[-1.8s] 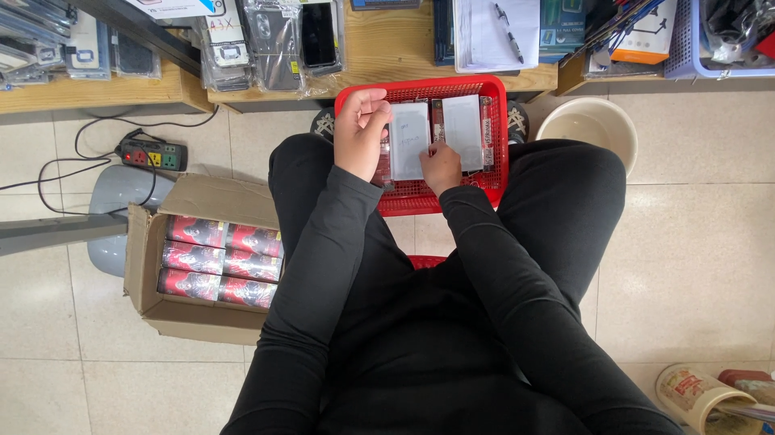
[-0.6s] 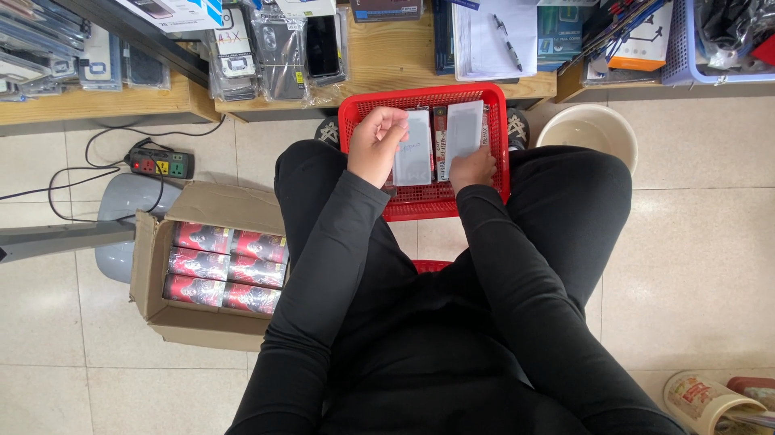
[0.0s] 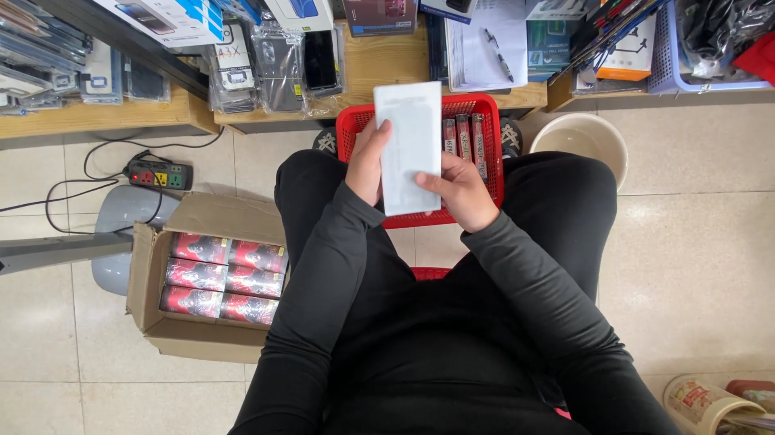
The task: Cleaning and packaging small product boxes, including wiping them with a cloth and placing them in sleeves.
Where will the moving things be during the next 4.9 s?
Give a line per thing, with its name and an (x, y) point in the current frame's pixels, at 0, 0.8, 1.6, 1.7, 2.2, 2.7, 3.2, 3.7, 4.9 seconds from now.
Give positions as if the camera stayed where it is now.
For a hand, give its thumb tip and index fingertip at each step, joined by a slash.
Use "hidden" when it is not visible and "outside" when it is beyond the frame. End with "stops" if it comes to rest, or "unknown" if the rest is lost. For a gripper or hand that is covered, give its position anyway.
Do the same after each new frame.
white paper sleeve: (409, 147) (414, 155) (406, 157) (404, 159) (462, 218) (451, 217) (435, 246) (419, 235) (407, 227)
black screen protector: hidden (409, 99) (394, 88) (388, 87) (478, 144) (495, 148) (441, 188) (425, 176) (409, 167)
left hand: (396, 115)/(406, 99) (399, 132)/(433, 137) (397, 127)/(428, 130) (398, 131)/(425, 133) (471, 197)/(491, 194) (447, 175)/(488, 180) (421, 152)/(462, 154) (403, 150)/(437, 141) (377, 132)/(428, 132)
right hand: (416, 171)/(412, 164) (419, 190)/(414, 192) (420, 198)/(410, 191) (445, 164)/(441, 170) (517, 141)/(466, 112) (555, 103)/(518, 86) (481, 142)/(453, 118) (440, 175)/(433, 124) (419, 203)/(398, 164)

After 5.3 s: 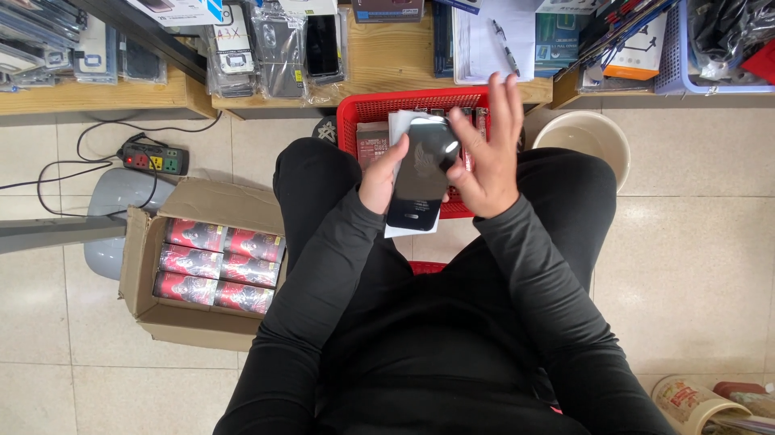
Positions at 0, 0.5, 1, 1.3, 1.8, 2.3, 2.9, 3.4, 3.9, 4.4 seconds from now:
white paper sleeve: (400, 181) (382, 163) (404, 229) (402, 225) (379, 180) (406, 231) (417, 220) (384, 151) (358, 133) (366, 147)
black screen protector: (423, 174) (397, 145) (428, 183) (422, 171) (386, 134) (430, 179) (421, 162) (387, 142) (345, 124) (359, 125)
left hand: (406, 138)/(440, 145) (361, 103)/(425, 109) (419, 148)/(429, 127) (400, 136)/(432, 133) (350, 102)/(413, 111) (416, 144)/(434, 129) (398, 132)/(435, 129) (354, 114)/(391, 99) (303, 102)/(343, 80) (310, 106)/(331, 78)
right hand: (448, 174)/(447, 114) (391, 227)/(366, 184) (439, 177)/(431, 119) (431, 184)/(432, 120) (384, 235)/(359, 190) (437, 177)/(428, 120) (455, 156)/(451, 98) (430, 169)/(411, 125) (418, 191)/(391, 158) (399, 211)/(380, 165)

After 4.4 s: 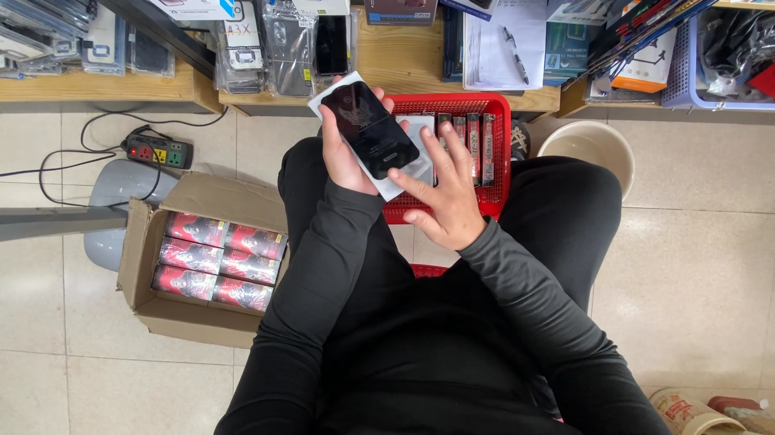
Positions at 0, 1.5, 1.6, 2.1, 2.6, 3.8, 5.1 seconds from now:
white paper sleeve: (375, 151) (392, 155) (407, 166) (438, 162) (429, 142) (423, 151) (419, 151)
black screen protector: (369, 129) (412, 149) (425, 151) (453, 160) (462, 169) (479, 171) (477, 168)
left hand: (322, 109)/(343, 81) (395, 124)/(401, 89) (411, 139)/(422, 98) (463, 186)/(460, 116) (454, 154)/(433, 98) (449, 150)/(429, 101) (446, 143)/(427, 102)
right hand: (408, 218)/(391, 171) (424, 220)/(402, 178) (433, 210)/(411, 169) (469, 176)/(460, 126) (499, 132)/(489, 101) (525, 134)/(485, 102) (522, 130)/(486, 99)

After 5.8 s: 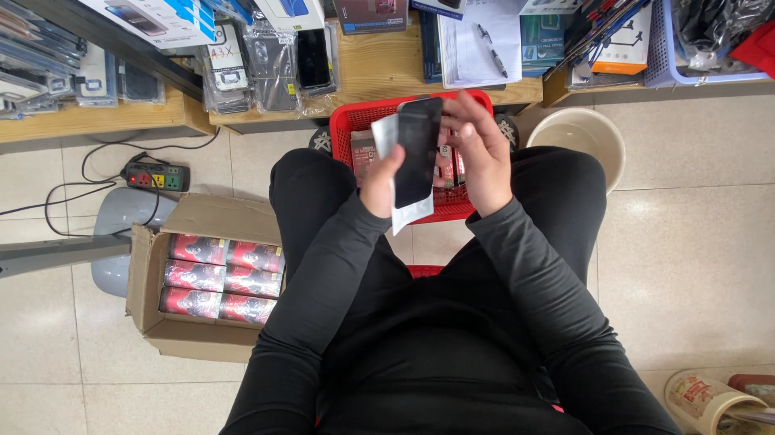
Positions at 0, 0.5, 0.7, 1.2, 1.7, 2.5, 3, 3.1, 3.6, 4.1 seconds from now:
white paper sleeve: (394, 163) (395, 198) (396, 200) (395, 204) (398, 212) (401, 169) (428, 156) (428, 149) (424, 150) (432, 155)
black screen protector: (417, 152) (406, 152) (404, 148) (402, 149) (405, 157) (419, 151) (502, 121) (514, 113) (479, 157) (482, 149)
left hand: (410, 149)/(425, 122) (373, 138)/(434, 138) (375, 137)/(428, 127) (370, 137)/(427, 134) (369, 140)/(437, 149) (410, 132)/(401, 128) (424, 148)/(419, 158) (426, 149)/(422, 150) (423, 150)/(421, 137) (429, 158)/(432, 151)
right hand: (463, 128)/(457, 99) (465, 122)/(471, 155) (463, 124)/(471, 155) (455, 125)/(460, 154) (453, 125)/(455, 151) (450, 132)/(453, 100) (543, 100)/(529, 73) (564, 100)/(543, 77) (509, 135)/(487, 97) (505, 120)/(484, 95)

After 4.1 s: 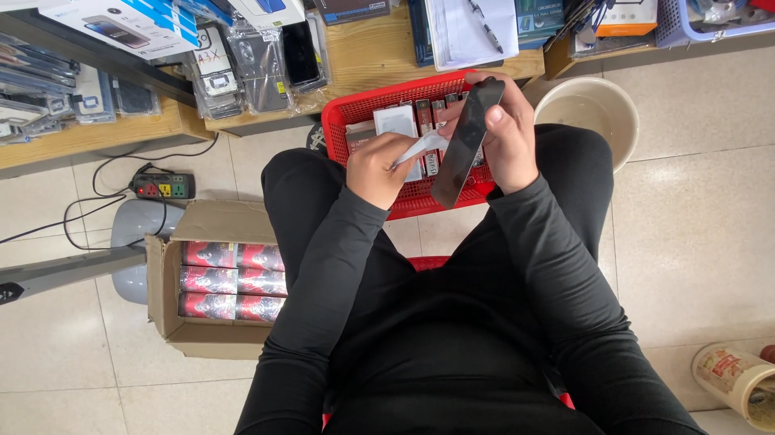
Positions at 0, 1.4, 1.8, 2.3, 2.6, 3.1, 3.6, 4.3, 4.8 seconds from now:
white paper sleeve: (420, 149) (416, 160) (413, 154) (413, 154) (413, 176) (409, 177) (413, 163) (411, 171) (383, 154)
black screen protector: (466, 141) (488, 108) (478, 114) (452, 126) (427, 119) hidden hidden hidden hidden
left hand: (418, 152)/(420, 144) (416, 144)/(415, 141) (415, 147)/(415, 140) (424, 152)/(421, 145) (420, 145)/(417, 151) (413, 138)/(409, 133) (421, 143)/(412, 144) (414, 141)/(407, 143) (340, 86)/(351, 88)
right hand: (485, 110)/(465, 82) (536, 78)/(515, 67) (520, 77)/(513, 73) (481, 90)/(503, 74) (428, 125)/(440, 96) (419, 146)/(417, 115) (429, 136)/(425, 112) (414, 148)/(412, 130) (383, 192)/(386, 203)

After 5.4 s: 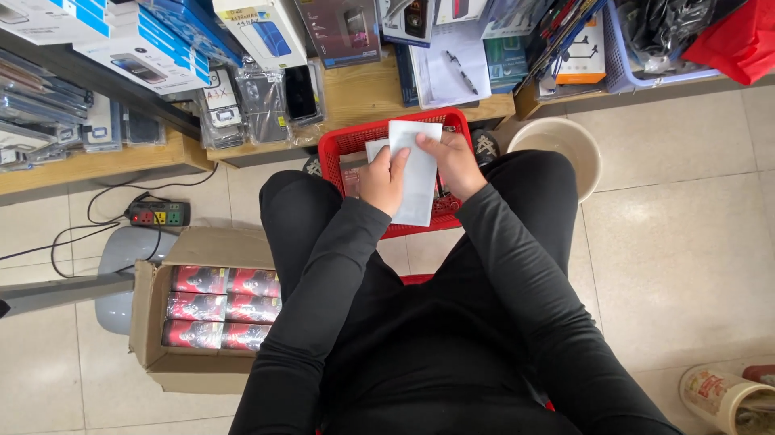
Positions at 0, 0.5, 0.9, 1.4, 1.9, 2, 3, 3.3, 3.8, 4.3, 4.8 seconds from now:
white paper sleeve: (414, 172) (391, 170) (411, 149) (388, 170) hidden hidden hidden hidden hidden hidden hidden
stack of white paper sleeves: (377, 149) (377, 149) (377, 149) (377, 149) (377, 149) (377, 149) (385, 152) (383, 141) (346, 153) (274, 234) (373, 174)
left hand: (407, 149)/(396, 169) (382, 155)/(375, 166) (362, 236)/(361, 240) (354, 364)/(362, 368) (309, 208)/(320, 216) (312, 174)/(323, 185) (291, 155)/(304, 177) (305, 154)/(303, 157) (374, 168)/(347, 140) (311, 227)/(284, 207) (384, 168)/(389, 154)
right hand: (410, 135)/(407, 148) (435, 127)/(427, 133) (409, 157)/(419, 153) (396, 174)/(408, 170) (374, 187)/(399, 152) (381, 180)/(397, 151) (386, 189)/(414, 147) (378, 176)/(420, 129) (358, 206)/(402, 135) (316, 239)/(321, 215) (409, 183)/(410, 186)

